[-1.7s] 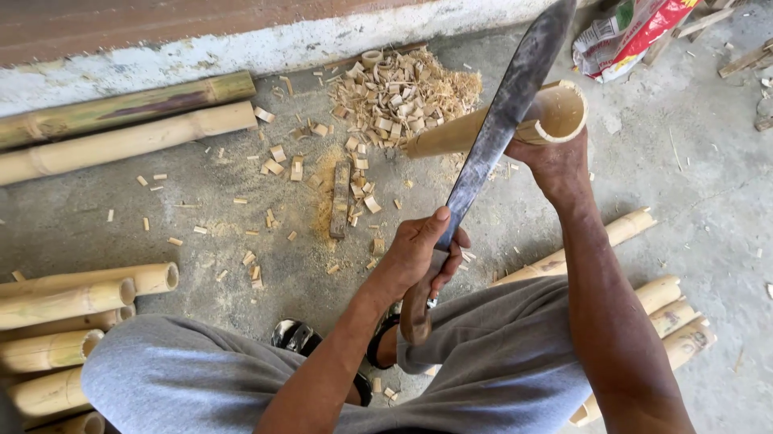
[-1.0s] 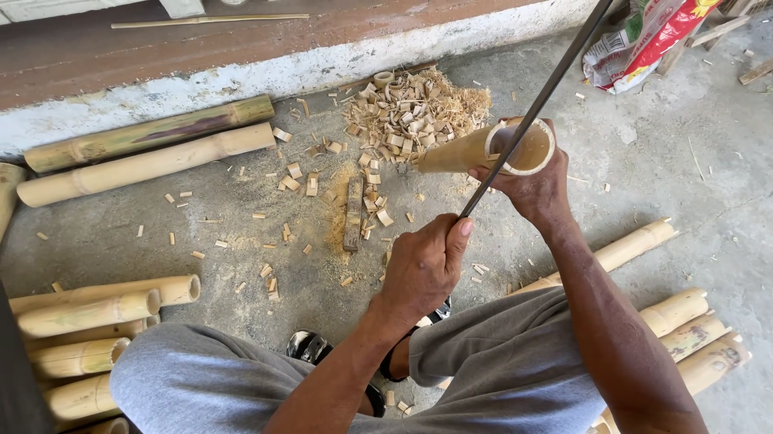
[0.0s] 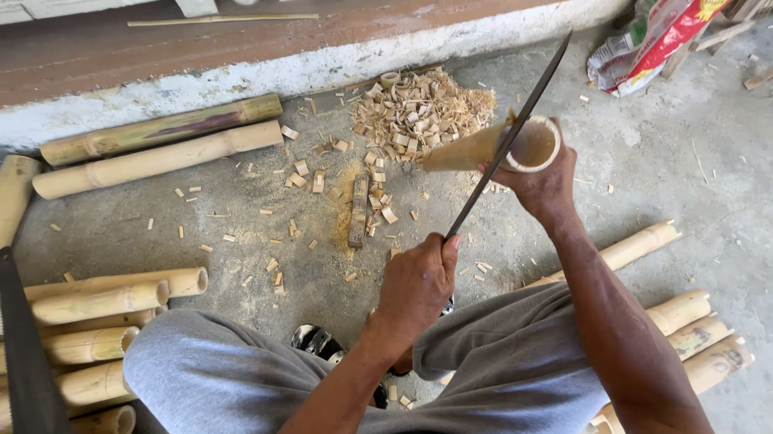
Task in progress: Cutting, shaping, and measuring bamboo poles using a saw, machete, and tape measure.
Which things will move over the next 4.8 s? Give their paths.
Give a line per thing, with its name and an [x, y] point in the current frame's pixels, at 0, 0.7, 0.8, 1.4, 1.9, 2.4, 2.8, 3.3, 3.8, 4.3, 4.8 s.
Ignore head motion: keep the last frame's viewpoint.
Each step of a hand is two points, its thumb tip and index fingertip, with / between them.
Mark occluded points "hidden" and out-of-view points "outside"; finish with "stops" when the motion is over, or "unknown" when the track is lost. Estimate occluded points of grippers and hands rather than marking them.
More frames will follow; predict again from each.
machete with wooden handle: [489, 172] [467, 178] [476, 188] [495, 151] [430, 173] [495, 153] [501, 141] [496, 136] [477, 157] [493, 144] [497, 147]
notched bamboo pole: [478, 149] [466, 151] [468, 150] [473, 148] [492, 135] [480, 143] [468, 152] [466, 155] [461, 160] stops
left hand: [457, 243]/[446, 264] [434, 249]/[453, 278] [437, 247]/[454, 279] [445, 243]/[448, 258] [409, 252]/[422, 273] [450, 237]/[451, 251] [458, 235]/[451, 254] [454, 230]/[447, 248] [446, 232]/[439, 254] [456, 233]/[447, 248] [459, 236]/[449, 251]
right hand: [479, 169]/[513, 127] [486, 169]/[514, 126] [486, 170]/[515, 127] [482, 166]/[513, 128] [513, 145]/[557, 99] [498, 164]/[520, 107] [472, 165]/[512, 110] [465, 170]/[504, 122] [465, 175]/[504, 124] stops

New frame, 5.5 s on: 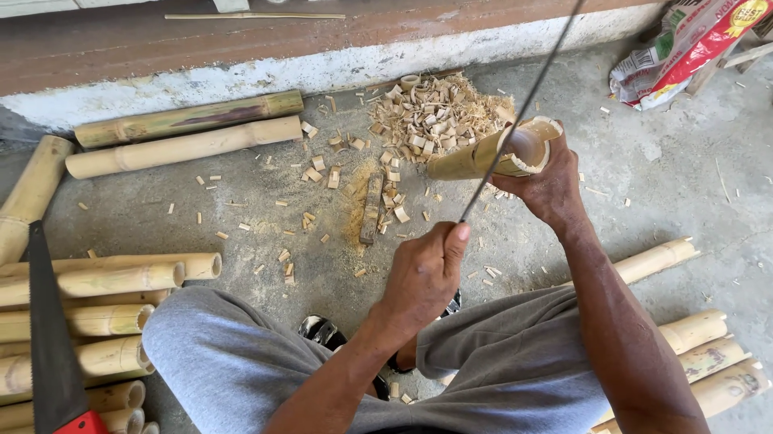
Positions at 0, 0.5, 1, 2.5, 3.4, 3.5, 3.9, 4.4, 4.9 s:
machete with wooden handle: [505, 145] [515, 149] [517, 148] [505, 155] [509, 155] [508, 154] [469, 159] [489, 168] [481, 204]
notched bamboo pole: [477, 158] [479, 158] [478, 159] [479, 160] [475, 165] [475, 165] [475, 165] [500, 164] [478, 162]
left hand: [462, 232]/[462, 247] [476, 232]/[469, 247] [476, 225]/[470, 243] [471, 236]/[462, 257] [472, 237]/[459, 258] [471, 236]/[457, 258] [453, 226]/[443, 245] [457, 216]/[475, 247] [450, 254]/[469, 281]
right hand: [486, 178]/[524, 129] [484, 181]/[521, 130] [482, 181]/[519, 132] [475, 187]/[510, 136] outside unknown

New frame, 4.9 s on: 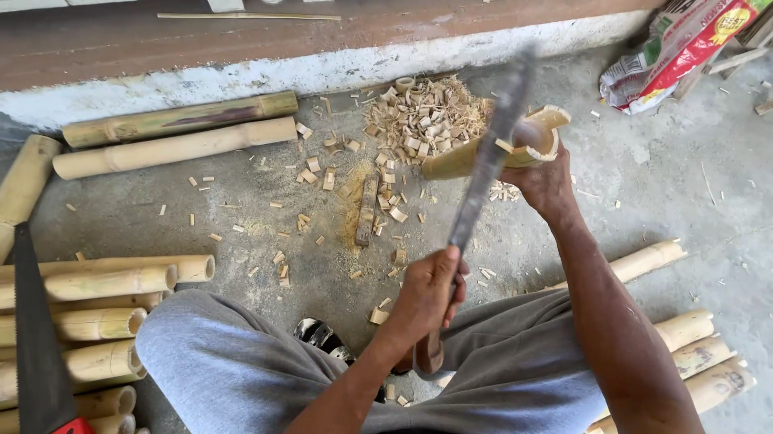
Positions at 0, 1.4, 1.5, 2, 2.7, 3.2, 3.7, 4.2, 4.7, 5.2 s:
machete with wooden handle: [475, 199] [472, 212] [470, 211] [471, 212] [374, 227] [351, 223] [359, 225] [401, 216] [512, 227] [490, 228]
notched bamboo pole: [473, 157] [473, 158] [473, 157] [472, 160] [462, 222] [465, 210] [461, 183] [461, 158] [441, 201] [445, 203]
left hand: [445, 248]/[463, 275] [441, 262]/[451, 294] [442, 263]/[453, 293] [448, 250]/[459, 288] [369, 264]/[385, 287] [353, 282]/[349, 293] [361, 285]/[361, 295] [376, 273]/[376, 281] [466, 264]/[454, 285] [462, 267]/[452, 289]
right hand: [489, 169]/[510, 134] [492, 166]/[509, 139] [488, 167]/[510, 137] [484, 177]/[506, 143] [483, 199]/[449, 213] [494, 194]/[466, 203] [531, 207]/[553, 169] [537, 161]/[608, 120] [508, 256]/[559, 226] [508, 264]/[563, 234]

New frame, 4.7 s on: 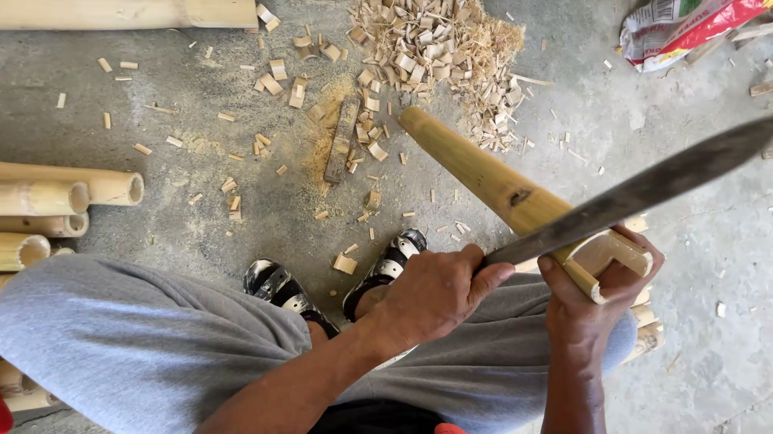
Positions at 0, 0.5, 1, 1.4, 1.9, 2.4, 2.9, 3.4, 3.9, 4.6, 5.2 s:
machete with wooden handle: [568, 229] [532, 219] [533, 225] [528, 210] [521, 206] [545, 227] [551, 226] [521, 217] [531, 224] [538, 215] [539, 222]
left hand: [500, 268]/[469, 279] [489, 266]/[463, 279] [490, 264]/[462, 279] [485, 260]/[457, 273] [475, 253]/[449, 267] [487, 265]/[458, 278] [486, 264]/[457, 276] [479, 258]/[454, 273] [488, 270]/[462, 281] [490, 264]/[462, 273] [482, 260]/[456, 272]
right hand: [546, 259]/[623, 237] [543, 268]/[624, 247] [547, 269]/[627, 247] [547, 265]/[627, 244] [547, 264]/[624, 241] [545, 270]/[624, 248] [546, 266]/[622, 243] [548, 266]/[628, 247] [551, 268]/[628, 249] [556, 267]/[630, 247] [553, 273]/[634, 251]

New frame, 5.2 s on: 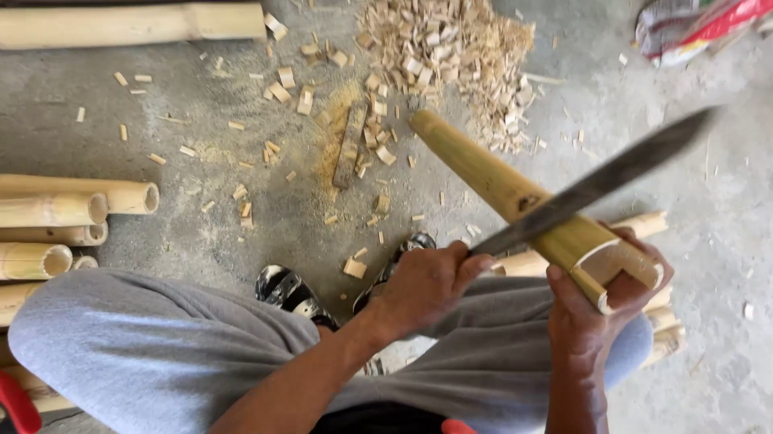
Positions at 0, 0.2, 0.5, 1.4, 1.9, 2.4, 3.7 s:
machete with wooden handle: [540, 219] [541, 221] [551, 220] [540, 208] [563, 216] [524, 200] [386, 188]
notched bamboo pole: [511, 193] [511, 202] [511, 197] [512, 194] [511, 192] [509, 194] [531, 130]
left hand: [482, 258]/[458, 270] [492, 263]/[464, 272] [489, 259]/[463, 269] [485, 254]/[461, 263] [489, 262]/[464, 273] [474, 249]/[452, 263] [368, 242]/[353, 252]
right hand: [554, 271]/[636, 248] [557, 269]/[636, 248] [558, 270]/[635, 247] [558, 270]/[637, 246] [550, 269]/[629, 242] [547, 271]/[622, 243] [676, 73]/[676, 57]

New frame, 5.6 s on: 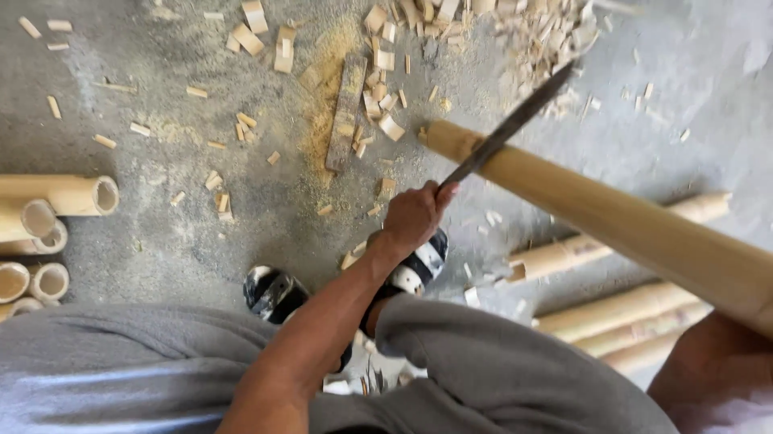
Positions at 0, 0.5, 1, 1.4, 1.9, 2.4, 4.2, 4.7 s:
machete with wooden handle: [477, 158] [480, 158] [458, 147] [356, 144] [339, 143] [303, 137] hidden [68, 334]
notched bamboo pole: hidden hidden [607, 228] [589, 273] [477, 274] [647, 285] [628, 262] hidden
left hand: [456, 201]/[439, 216] [453, 200]/[433, 214] [429, 192]/[414, 212] [346, 172]/[349, 206] [334, 161]/[341, 195] [298, 157]/[314, 189] unknown

